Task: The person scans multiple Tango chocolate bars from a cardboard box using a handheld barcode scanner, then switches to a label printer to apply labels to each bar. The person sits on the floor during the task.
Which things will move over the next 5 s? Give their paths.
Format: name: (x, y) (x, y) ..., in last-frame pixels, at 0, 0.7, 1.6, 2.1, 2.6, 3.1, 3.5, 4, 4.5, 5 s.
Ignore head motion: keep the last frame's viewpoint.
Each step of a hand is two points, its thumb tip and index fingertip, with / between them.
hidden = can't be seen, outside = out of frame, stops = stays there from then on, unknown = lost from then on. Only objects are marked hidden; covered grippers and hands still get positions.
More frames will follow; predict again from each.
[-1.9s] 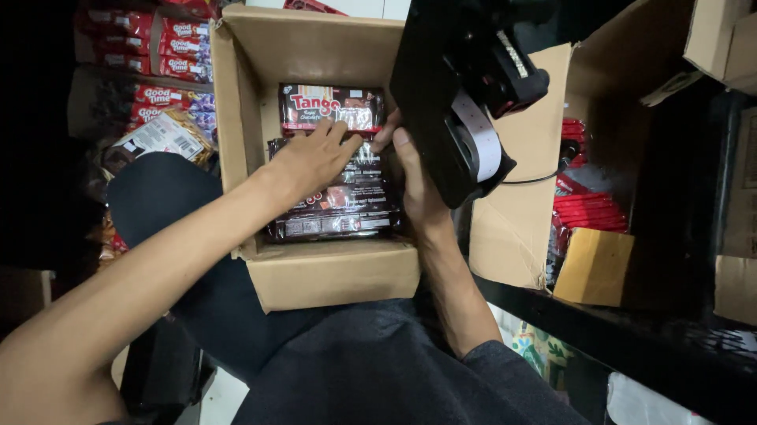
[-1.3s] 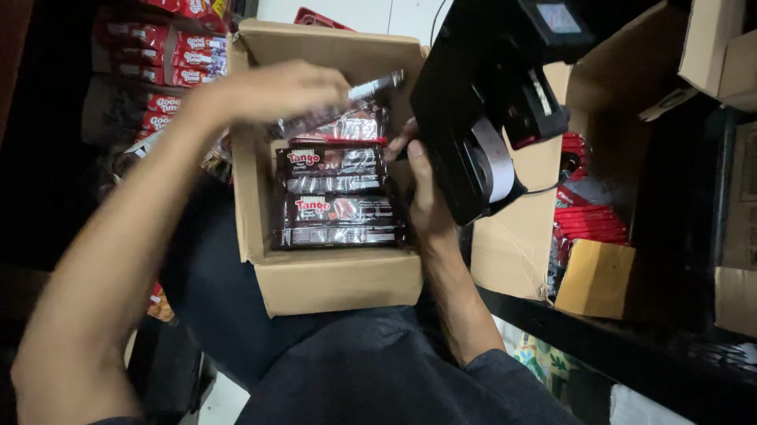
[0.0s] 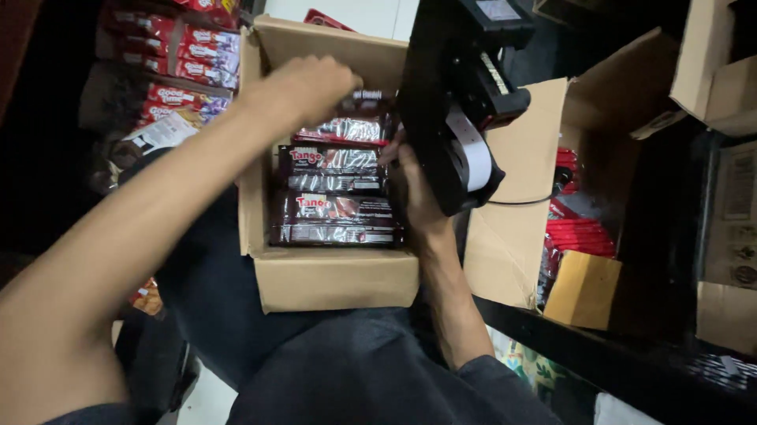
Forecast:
black price label gun: (459, 100) (451, 105) (457, 111) (392, 114) (475, 102) (480, 105) (474, 107) (468, 107) (476, 105) (477, 104)
Tango chocolate wafer pack: (343, 99) (335, 121) (335, 121) (335, 121) (335, 121) hidden hidden hidden hidden hidden
Tango chocolate wafer pack: (334, 162) (334, 162) (298, 71) (290, 68) (338, 80) (344, 121) stops
Tango chocolate wafer pack: hidden hidden (338, 164) (338, 164) (338, 164) (338, 164) (338, 164) (338, 164) (341, 167) (371, 97)
left hand: (322, 105)/(345, 97) (344, 146)/(348, 129) (292, 33)/(299, 62) (305, 27)/(301, 40) (317, 102)/(331, 95) (337, 104)/(346, 91) (338, 152)/(356, 149) (346, 178)/(356, 154) (335, 183)/(351, 150) (342, 96)/(365, 71)
right hand: (405, 150)/(396, 134) (406, 142)/(391, 140) (399, 159)/(399, 148) (368, 173)/(377, 152) (415, 147)/(409, 122) (421, 145)/(409, 126) (415, 143)/(401, 137) (414, 138)/(395, 136) (417, 133)/(390, 138) (417, 144)/(408, 124)

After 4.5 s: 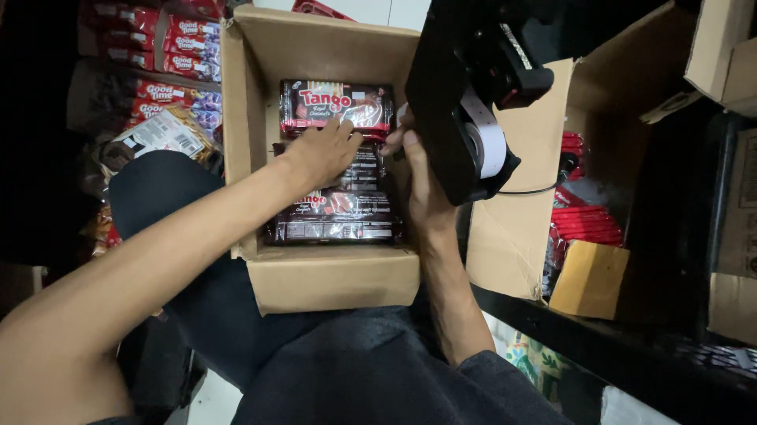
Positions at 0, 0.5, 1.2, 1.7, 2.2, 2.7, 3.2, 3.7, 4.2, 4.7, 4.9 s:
black price label gun: (475, 92) (477, 90) (435, 92) (397, 118) (382, 121) (489, 105) (464, 101) (460, 102) (457, 97) (466, 104) (493, 105)
Tango chocolate wafer pack: (334, 163) (363, 96) (290, 64) (290, 52) (271, 62) (326, 56) (334, 104) stops
Tango chocolate wafer pack: hidden hidden (330, 159) (330, 159) (330, 159) (330, 159) (330, 159) (330, 159) (325, 164) (340, 156) (337, 98)
left hand: (331, 175)/(347, 140) (333, 85)/(357, 57) (292, 32)/(317, 46) (297, 15)/(307, 33) (293, 42)/(288, 27) (314, 81)/(335, 74) (337, 95)/(347, 78) (352, 148)/(352, 145) (347, 159)/(346, 150) (349, 174)/(341, 148) (345, 86)/(353, 79)
right hand: (413, 124)/(385, 129) (414, 135)/(404, 114) (386, 153)/(385, 149) (373, 162)/(391, 144) (381, 158)/(388, 149) (435, 148)/(430, 124) (401, 148)/(386, 145) (402, 142)/(383, 148) (401, 144)/(389, 140) (402, 147)/(389, 146) (417, 145)/(404, 130)

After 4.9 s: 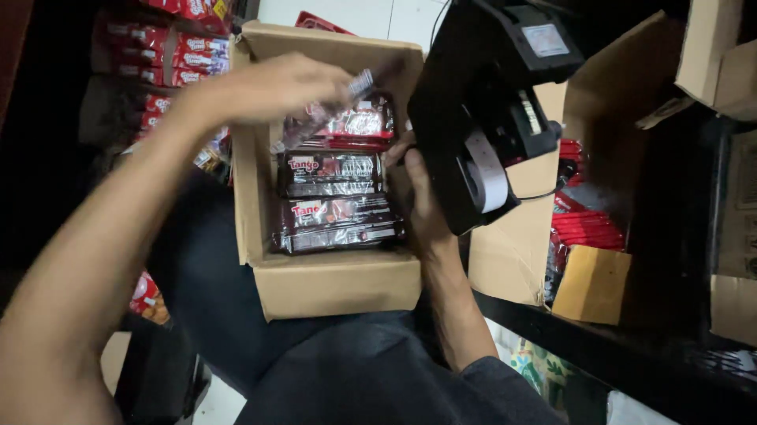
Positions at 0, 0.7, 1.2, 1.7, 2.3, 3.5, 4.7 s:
black price label gun: (483, 116) (402, 123) (389, 120) (485, 112) (481, 119) (501, 124) (434, 122)
Tango chocolate wafer pack: (324, 111) (310, 72) (280, 59) (347, 120) (342, 118) hidden (358, 131)
Tango chocolate wafer pack: (332, 170) (332, 170) (332, 170) (332, 170) (332, 170) (338, 126) (328, 41)
left hand: (340, 99)/(349, 92) (308, 19)/(317, 58) (290, 19)/(301, 32) (330, 121)/(360, 96) (344, 126)/(353, 118) (331, 154)/(330, 99) (352, 26)/outside
right hand: (410, 155)/(398, 140) (375, 179)/(394, 154) (371, 177)/(388, 154) (415, 158)/(396, 147) (410, 159)/(389, 153) (419, 164)/(403, 142) (383, 172)/(368, 184)

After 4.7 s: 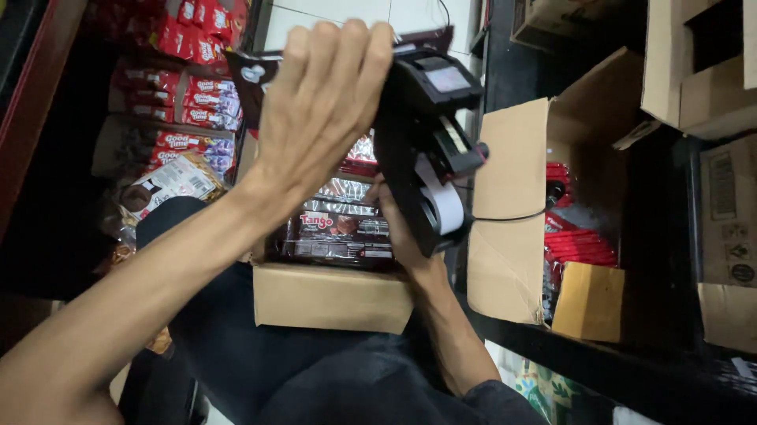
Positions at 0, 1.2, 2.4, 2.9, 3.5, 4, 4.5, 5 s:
black price label gun: (431, 142) (518, 151) (490, 144) (434, 146) (425, 145) (488, 145) (482, 148) (481, 149)
Tango chocolate wafer pack: (331, 73) (372, 139) (372, 139) (372, 139) (372, 139) hidden hidden hidden
Tango chocolate wafer pack: (341, 191) (345, 195) (362, 121) (373, 61) (379, 51) (362, 135) stops
left hand: (352, 57)/(369, 13) (343, 198)/(345, 193) (337, 153)/(331, 108) (350, 74)/(354, 24) (331, 70)/(346, 20) (353, 147)/(367, 105) (349, 193)/(359, 186) (345, 206)/(351, 192)
right hand: (383, 190)/(369, 201) (442, 185)/(425, 175) (418, 185)/(407, 175) (398, 196)/(391, 195) (393, 198)/(387, 200) (419, 184)/(406, 167) (419, 184)/(399, 182) (417, 184)/(397, 185)

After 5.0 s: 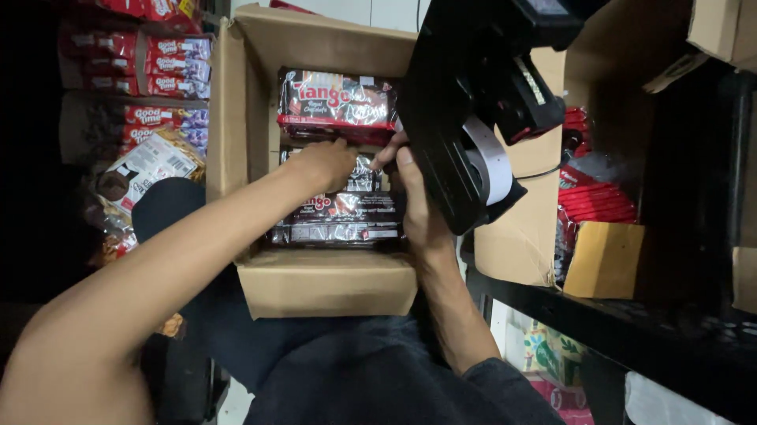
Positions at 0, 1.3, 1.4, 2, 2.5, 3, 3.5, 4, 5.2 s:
black price label gun: (479, 106) (550, 134) (548, 123) (459, 119) (429, 119) (429, 124) (531, 126) (521, 126) (519, 124)
Tango chocolate wafer pack: (331, 169) (335, 131) (317, 99) (327, 6) outside outside (352, 86) (336, 97) (336, 97)
left hand: (338, 176)/(344, 161) (350, 165)/(339, 126) (341, 136)/(332, 76) (347, 91)/outside (353, 70)/outside (339, 15)/outside (364, 125)/(358, 41) (360, 153)/(355, 116) (325, 215)/(323, 176)
right hand: (407, 152)/(386, 154) (446, 159)/(431, 140) (439, 159)/(426, 139) (401, 161)/(391, 158) (389, 166)/(379, 165) (385, 168)/(381, 166) (436, 154)/(420, 137) (419, 160)/(402, 147) (419, 168)/(388, 165)

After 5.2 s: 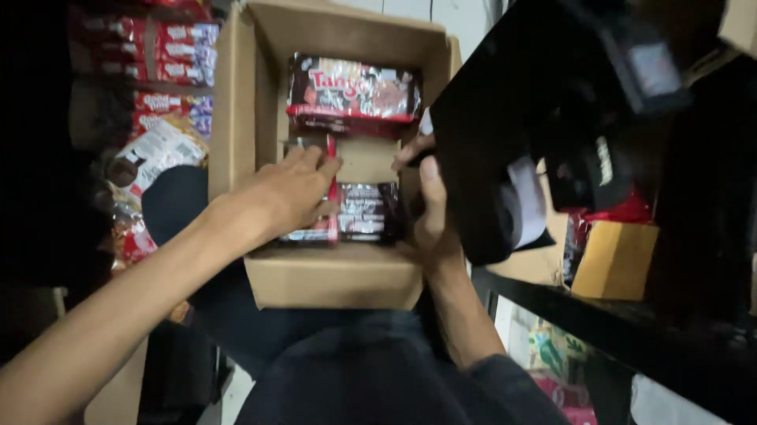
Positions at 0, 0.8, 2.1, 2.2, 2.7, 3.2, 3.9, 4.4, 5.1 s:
black price label gun: (544, 124) (545, 122) (438, 131) (483, 132) (514, 127) (524, 131) (545, 127) (542, 129) (470, 133)
Tango chocolate wafer pack: (310, 183) (330, 190) outside (339, 42) (354, 92) stops
Tango chocolate wafer pack: (352, 213) (352, 213) (352, 213) (352, 213) (352, 213) (347, 219) (339, 212) (331, 212) (233, 63)
left hand: (335, 212)/(333, 171) (320, 240)/(337, 154) (291, 69)/outside (305, 106)/outside (332, 120)/(354, 65) (334, 248)/(353, 196) (342, 209)/(352, 190) (372, 220)/(359, 215) (294, 86)/(313, 28)
right hand: (436, 168)/(402, 164) (435, 160)/(415, 148) (393, 179)/(391, 166) (412, 169)/(401, 166) (423, 165)/(394, 166) (422, 170)/(391, 170) (431, 172)/(402, 164) (431, 171)/(408, 158) (401, 175)/(398, 174)

